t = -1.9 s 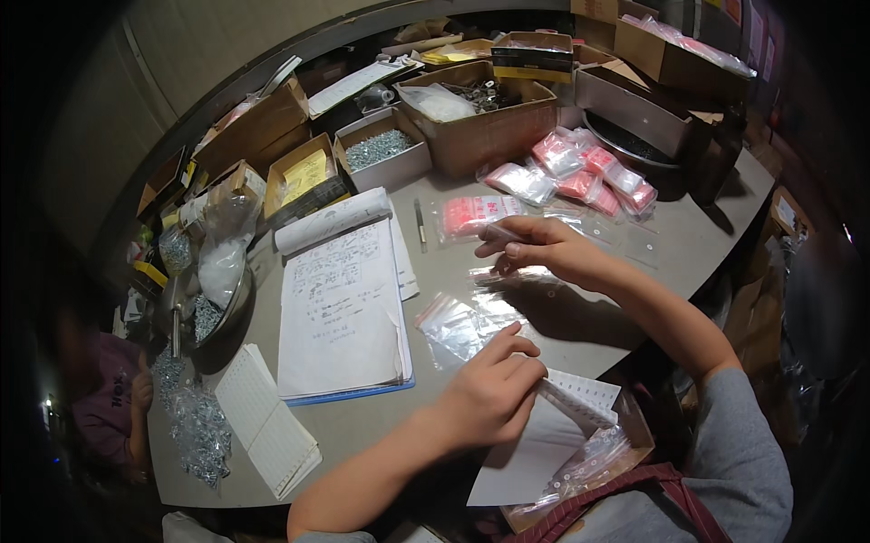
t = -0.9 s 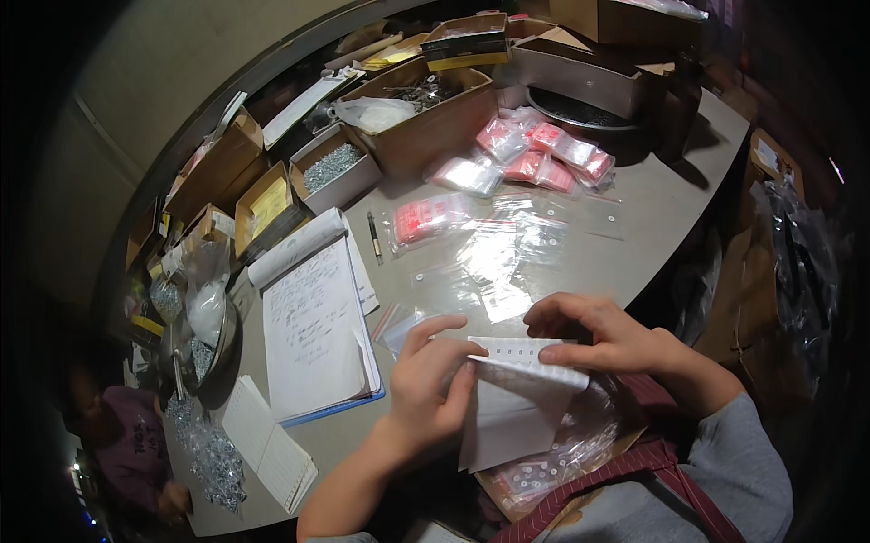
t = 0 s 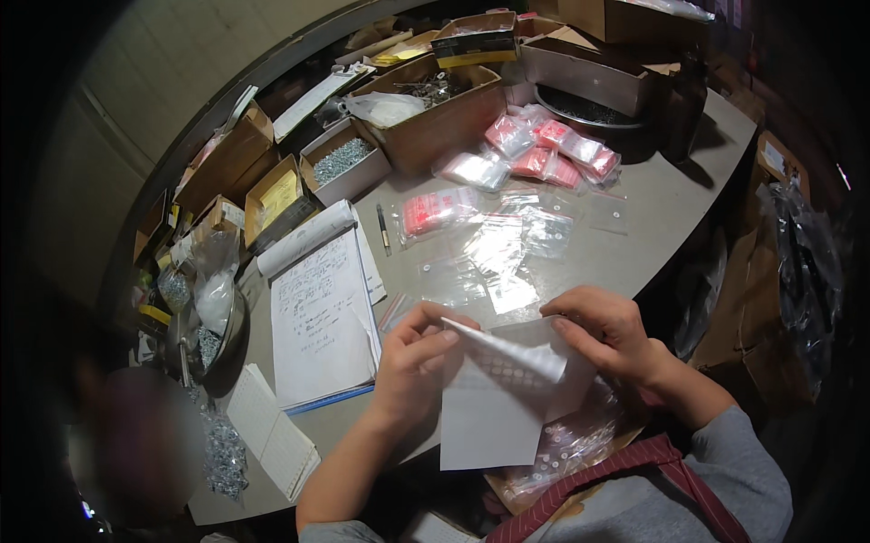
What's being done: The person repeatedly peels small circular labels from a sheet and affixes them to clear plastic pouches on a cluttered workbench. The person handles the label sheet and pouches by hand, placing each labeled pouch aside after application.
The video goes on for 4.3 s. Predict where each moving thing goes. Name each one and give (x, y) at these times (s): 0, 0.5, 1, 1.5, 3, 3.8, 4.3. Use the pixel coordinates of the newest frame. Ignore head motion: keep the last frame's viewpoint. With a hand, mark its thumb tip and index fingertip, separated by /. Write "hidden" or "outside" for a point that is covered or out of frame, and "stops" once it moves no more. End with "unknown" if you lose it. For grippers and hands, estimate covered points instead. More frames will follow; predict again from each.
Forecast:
white sheet of round labels: (506, 387) (533, 382) (527, 400) (520, 395) (499, 395) stops
clear zip pouch: (605, 213) (605, 213) (605, 213) (605, 213) (605, 213) (613, 219) (621, 226)
left hand: (451, 337)/(458, 322) (482, 335)/(496, 341) (503, 372)/(500, 388) (477, 365)/(500, 337) (482, 343)/(484, 343) (489, 350)/(489, 351) (488, 351)/(487, 350)
right hand: (561, 324)/(551, 312) (562, 318)/(554, 317) (545, 344)/(534, 340) (577, 343)/(547, 333) (536, 346)/(541, 332) (601, 211)/(603, 207) (610, 224)/(610, 211)

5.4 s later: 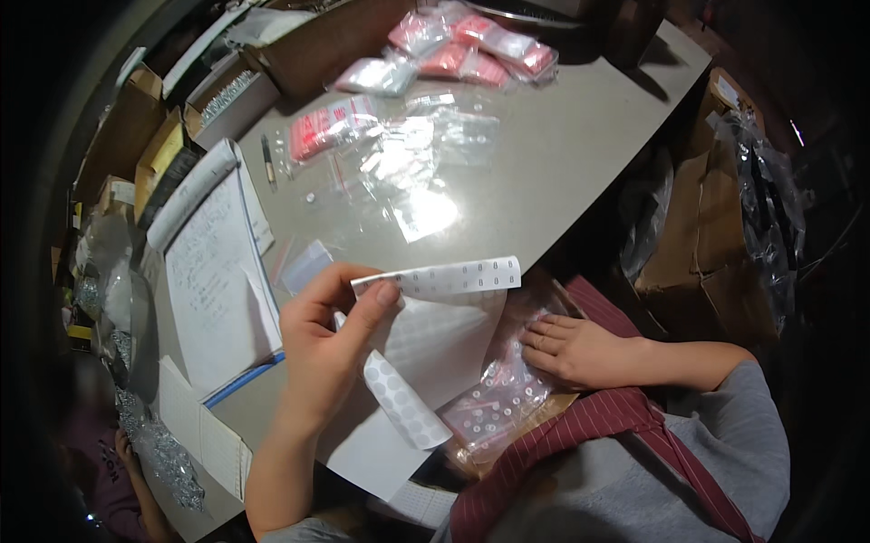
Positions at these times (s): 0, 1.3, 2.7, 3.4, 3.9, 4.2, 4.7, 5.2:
white sheet of round labels: (415, 353) (428, 357) (422, 384) (425, 367) (429, 361) (431, 362) (431, 365) (437, 373)
clear zip pouch: hidden hidden hidden (453, 133) (488, 173) (498, 178) (482, 174) (482, 174)
clear zip pouch: hidden hidden (409, 210) (409, 210) (409, 210) (409, 210) (427, 245) (431, 253)
left hand: (392, 288)/(389, 283) (387, 296)/(383, 293) (416, 304)/(407, 311) (410, 288)/(414, 300) (413, 296)/(414, 304) (415, 296)/(414, 300) (420, 300)/(416, 308) (423, 307)/(422, 313)
right hand: (552, 368)/(533, 349) (580, 368)/(560, 356) (459, 304)/(456, 281) (468, 120)/(474, 117) (529, 177)/(531, 177) (509, 181)/(506, 163) (494, 248)/(473, 232) (435, 239)/(426, 223)

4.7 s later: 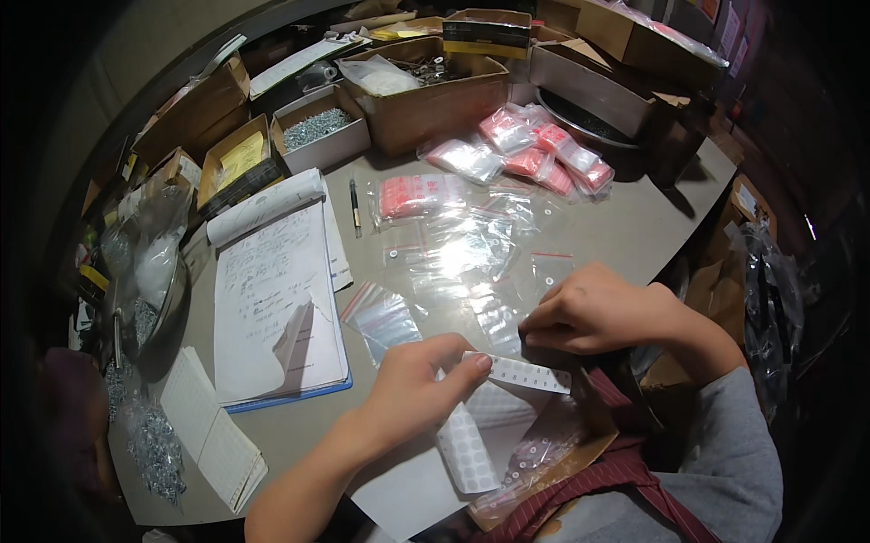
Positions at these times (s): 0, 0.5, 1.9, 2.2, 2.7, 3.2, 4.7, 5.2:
white sheet of round labels: (478, 421) (482, 429) (494, 447) (497, 446) (489, 438) (484, 430) (498, 421) (495, 442)
clear zip pouch: (551, 274) (551, 274) (556, 382) hidden hidden hidden hidden hidden
clear zip pouch: (498, 320) (494, 328) (526, 369) hidden hidden hidden hidden hidden
clear zip pouch: (545, 212) (545, 212) (545, 212) (545, 212) (545, 212) (545, 212) (558, 255) (552, 341)
left hand: (483, 364)/(472, 371) (483, 371)/(476, 377) (487, 385)/(474, 393) (489, 385)/(473, 397) (494, 370)/(484, 386) (477, 365)/(486, 369) (478, 374)/(481, 390) (479, 384)/(480, 392)
right hand: (544, 333)/(528, 317) (500, 317)/(495, 302) (557, 362)/(529, 336) (558, 381)/(531, 362) (530, 380)/(508, 357) (503, 370)/(502, 362) (569, 265)/(570, 255) (569, 365)/(580, 338)

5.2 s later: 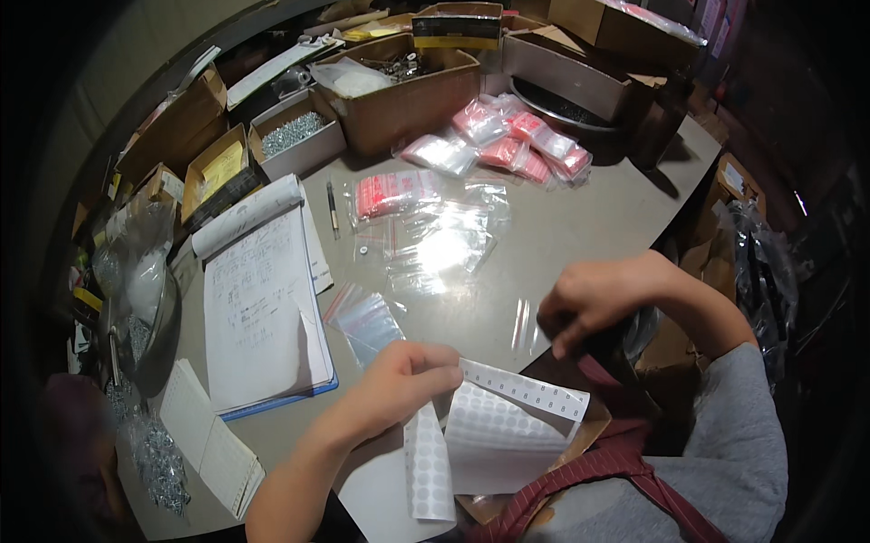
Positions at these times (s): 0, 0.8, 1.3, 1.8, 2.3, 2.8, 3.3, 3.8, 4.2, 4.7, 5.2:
white sheet of round labels: (483, 434) (488, 439) (494, 434) (491, 432) (487, 435) (492, 433) (480, 451) (478, 416) (460, 410) stops
clear zip pouch: hidden (529, 278) (531, 291) (533, 306) (533, 306) (533, 306) (544, 382) hidden hidden hidden hidden
clear zip pouch: hidden (494, 305) (497, 318) (496, 319) (492, 333) (492, 333) (499, 375) hidden hidden hidden hidden
left hand: (462, 377)/(465, 386) (460, 379)/(458, 395) (466, 375)/(462, 387) (464, 377)/(464, 386) (464, 377)/(464, 388) (462, 377)/(460, 390) (465, 395)/(460, 408) (445, 356)/(445, 366) (463, 362)/(459, 363) (450, 352)/(449, 350) (452, 345)/(452, 349)
right hand: (554, 353)/(565, 326) (542, 336)/(531, 314) (488, 321)/(494, 295) (495, 312)/(478, 279) (532, 307)/(497, 286) (505, 288)/(499, 258) (559, 381)/(512, 377) (551, 374)/(532, 336) (531, 351)/(506, 328) (520, 347)/(498, 326) (465, 210)/(457, 197)

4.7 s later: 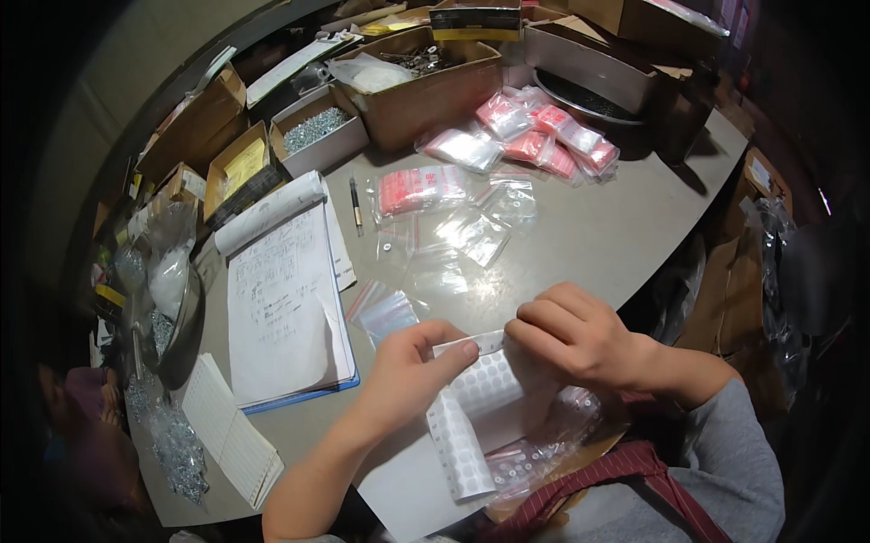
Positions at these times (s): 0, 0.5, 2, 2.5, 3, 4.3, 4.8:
white sheet of round labels: (476, 405) (480, 404) (507, 424) (502, 420) (488, 410) (481, 426) (486, 418)
clear zip pouch: (474, 236) hidden (500, 316) (503, 314) (503, 314) hidden hidden
clear zip pouch: (511, 198) (511, 198) (511, 198) (521, 224) (521, 227) hidden hidden
left hand: (471, 352)/(470, 349) (473, 346)/(474, 348) (495, 377)/(502, 350) (496, 375)/(501, 350) (482, 367)/(491, 355) (488, 365)/(492, 360) (489, 369)/(493, 362)
right hand: (541, 348)/(520, 328) (487, 209)/(479, 196) (538, 346)/(528, 324) (527, 224)/(525, 207) (530, 231)/(517, 200) (442, 211)/(408, 191) (486, 281)/(467, 263)

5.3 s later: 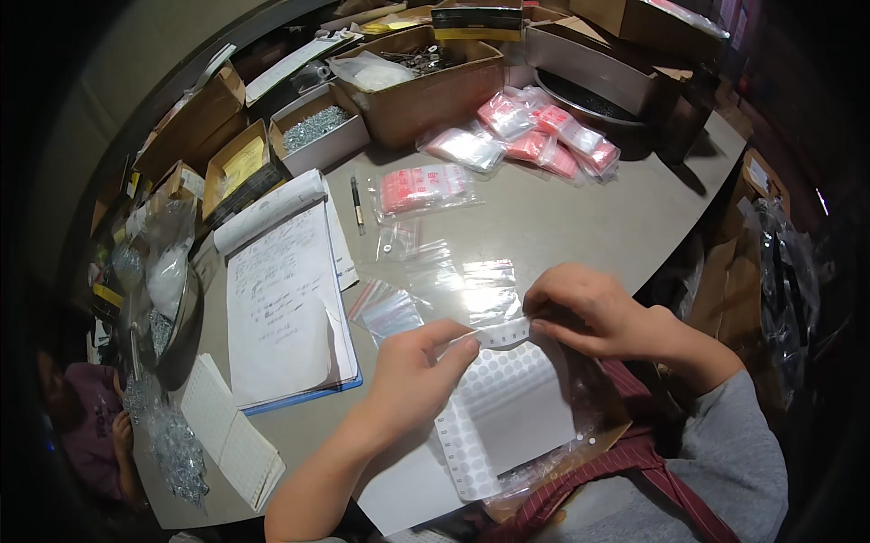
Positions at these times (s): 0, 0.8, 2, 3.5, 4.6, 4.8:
clear zip pouch: (491, 289) (489, 296) (484, 289) (505, 292) stops
left hand: (476, 346)/(477, 337) (479, 346)/(471, 354) (484, 352)/(478, 358) (481, 349)/(484, 346) (485, 358)/(482, 360) (492, 359)/(490, 359)
right hand: (546, 329)/(534, 306) (501, 294)/(490, 278) (502, 284)/(504, 260) (577, 290)/(547, 279) (527, 299)/(525, 289) (512, 290)/(509, 273)

